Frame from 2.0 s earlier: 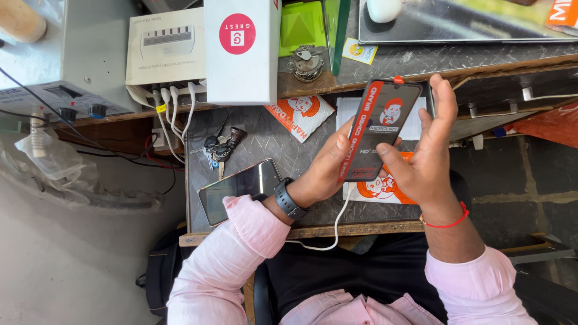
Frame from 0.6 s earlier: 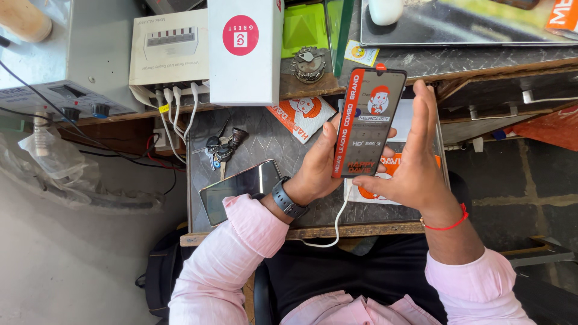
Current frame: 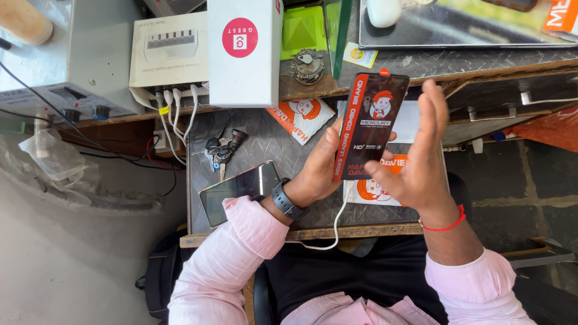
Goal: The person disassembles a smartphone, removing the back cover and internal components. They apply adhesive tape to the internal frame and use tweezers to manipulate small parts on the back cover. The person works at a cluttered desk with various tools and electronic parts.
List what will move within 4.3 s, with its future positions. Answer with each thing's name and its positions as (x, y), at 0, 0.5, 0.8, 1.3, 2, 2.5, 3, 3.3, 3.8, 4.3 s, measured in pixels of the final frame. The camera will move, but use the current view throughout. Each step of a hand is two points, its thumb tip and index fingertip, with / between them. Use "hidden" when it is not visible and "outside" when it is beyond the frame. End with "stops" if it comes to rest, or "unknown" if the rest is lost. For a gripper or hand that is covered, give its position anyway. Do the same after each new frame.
left hand: (326, 129)/(374, 106) (332, 129)/(376, 107) (334, 132)/(377, 109) (330, 123)/(380, 106) (328, 123)/(375, 106) (328, 123)/(376, 107) (332, 126)/(377, 106) (335, 130)/(378, 108) (329, 126)/(375, 106) (338, 124)/(378, 105)
right hand: (364, 166)/(426, 95) (397, 143)/(401, 117) (388, 143)/(412, 108) (361, 174)/(421, 103) (350, 176)/(410, 105) (368, 160)/(420, 95) (359, 165)/(411, 98) (365, 162)/(412, 98) (351, 174)/(406, 102) (382, 149)/(415, 93)

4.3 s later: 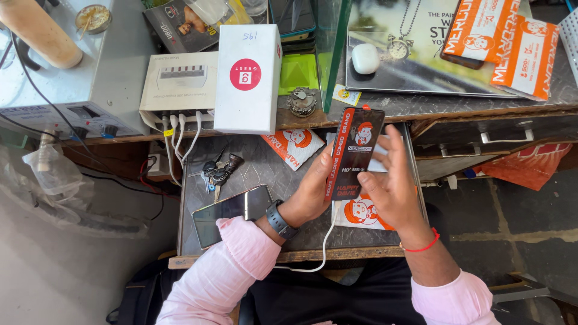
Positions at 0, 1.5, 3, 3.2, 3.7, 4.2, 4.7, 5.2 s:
phone display panel with printed protective film: (355, 154) hidden (402, 156) (404, 157) (406, 162) (407, 163) (430, 155) (421, 159)
white charging cable: (324, 252) (324, 252) (339, 249) (339, 249) (339, 251) (338, 251) (337, 241) (328, 245)
left hand: (324, 151)/(359, 137) (370, 206)/(365, 156) (374, 207)/(373, 140) (373, 207)/(374, 143) (374, 208)/(378, 147) (370, 207)/(377, 149) (372, 191)/(372, 177) (369, 189)/(362, 177)
right hand: (363, 175)/(391, 128) (391, 164)/(362, 135) (443, 152)/(405, 132) (448, 151)/(410, 132) (455, 155)/(400, 130) (404, 162)/(400, 132) (439, 150)/(436, 128) (454, 162)/(432, 131)

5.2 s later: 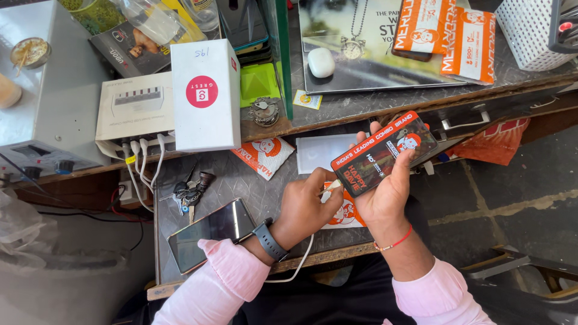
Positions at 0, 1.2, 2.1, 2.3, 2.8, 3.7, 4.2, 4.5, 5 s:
phone display panel with printed protective film: (384, 153) (349, 157) hidden hidden hidden hidden hidden hidden hidden
opened phone body with battery and circuit board: hidden hidden (339, 201) (338, 202) (337, 202) (341, 193) (382, 179) stops
white charging cable: (308, 250) (274, 277) stops
left hand: (340, 189)/(332, 179) (329, 174)/(332, 165) (337, 193)/(336, 184) (337, 193)/(338, 184) (333, 193)/(335, 185) (339, 201)/(335, 194) (349, 225)/(352, 207) (348, 227)/(351, 210) (347, 219)/(349, 210)
right hand: (413, 153)/(391, 126) (373, 148)/(362, 134) (360, 166)/(317, 173) (357, 167)/(313, 169) (353, 167)/(321, 192) (361, 162)/(324, 164) (431, 158)/(368, 135) stops

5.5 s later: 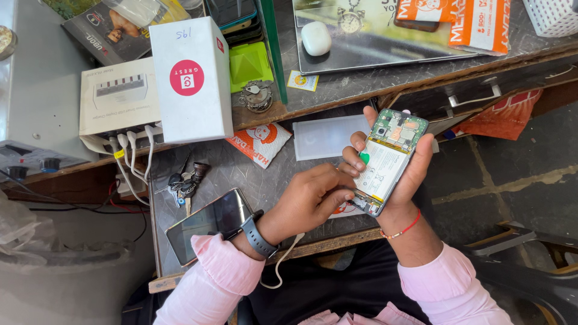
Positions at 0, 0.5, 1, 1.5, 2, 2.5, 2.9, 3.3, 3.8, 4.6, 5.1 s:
opened phone body with battery and circuit board: (387, 162) (394, 161) (400, 161) (408, 166) (402, 167) (397, 168) (400, 168) (399, 169) (395, 170) (403, 164) (412, 162)
left hand: (350, 196)/(349, 188) (356, 204)/(358, 195) (361, 213)/(364, 196) (361, 211)/(357, 202) (360, 213)/(354, 208) (359, 210)/(347, 209) (357, 208)/(356, 205) (356, 211)/(355, 209) (356, 214)/(353, 212) (359, 215)/(359, 209) (360, 209)/(359, 200)
right hand: (438, 139)/(368, 115) (449, 142)/(387, 111) (457, 155)/(400, 119) (456, 189)/(427, 118) (447, 190)/(414, 117) (439, 193)/(406, 118) (443, 192)/(415, 118) (438, 194)/(411, 119) (433, 195)/(404, 122) (453, 176)/(407, 121) (462, 177)/(424, 120)

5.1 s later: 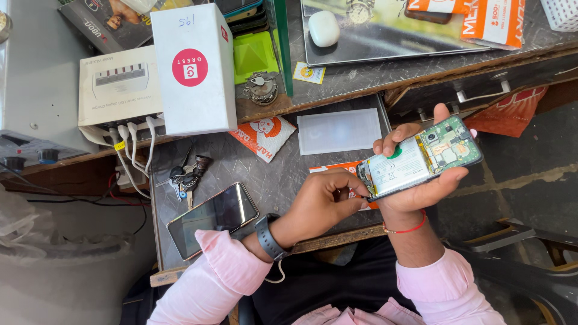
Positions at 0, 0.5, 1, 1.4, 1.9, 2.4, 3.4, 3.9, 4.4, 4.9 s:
phone display panel with printed protective film: hidden hidden hidden hidden hidden (381, 154) (402, 150) (401, 154) (392, 152) (392, 153)
opened phone body with battery and circuit board: (419, 158) (424, 157) (420, 152) (398, 145) (375, 152) (366, 150) (355, 124) (361, 166) (353, 172) (361, 175)
left hand: (364, 205)/(363, 196) (372, 232)/(379, 225) (373, 235)/(379, 229) (374, 206)/(351, 148) (367, 204)/(347, 146) (363, 194)/(338, 145) (334, 166)/(316, 123) (338, 196)/(343, 155) (333, 199)/(345, 158) (341, 181)/(344, 158)
right hand: (472, 175)/(433, 115) (488, 169)/(430, 115) (485, 155)/(418, 112) (443, 140)/(391, 107) (420, 139)/(375, 104) (407, 128)/(358, 115) (468, 139)/(406, 103) (466, 141)/(400, 102) (454, 131)/(392, 100) (449, 131)/(388, 102)

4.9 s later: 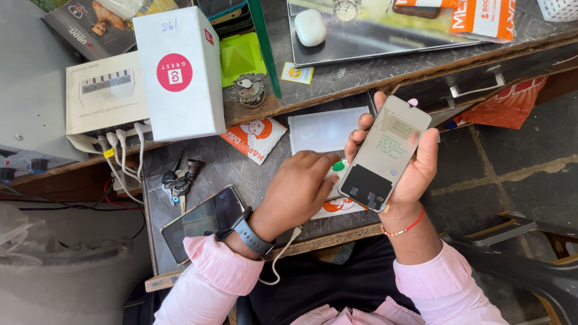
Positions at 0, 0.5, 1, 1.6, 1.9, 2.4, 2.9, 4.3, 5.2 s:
phone display panel with printed protective film: (385, 153) (375, 152) (329, 169) (327, 174) (328, 177) (328, 174) (347, 157) (394, 137) (370, 157)
opened phone body with battery and circuit board: (339, 175) (339, 175) (339, 175) (339, 175) (339, 175) (339, 175) hidden (332, 179) (297, 137)
clear plastic backing film: (394, 142) (384, 140) (333, 155) (328, 160) (328, 161) (328, 159) (349, 166) hidden (272, 210)
left hand: (335, 182)/(337, 159) (337, 181)/(340, 180) (301, 145)/(299, 135) (298, 143)/(296, 147) (299, 145)/(295, 153) (302, 148)/(297, 154) (332, 188)/(323, 183) (331, 204)/(337, 154) (290, 159)/(291, 120)
right hand: (441, 130)/(380, 101) (397, 142)/(361, 104) (327, 171)/(316, 150) (322, 180)/(305, 161) (322, 176)/(305, 155) (352, 154)/(308, 140) (389, 126)/(326, 119) (452, 132)/(388, 105) (373, 154)/(343, 124)

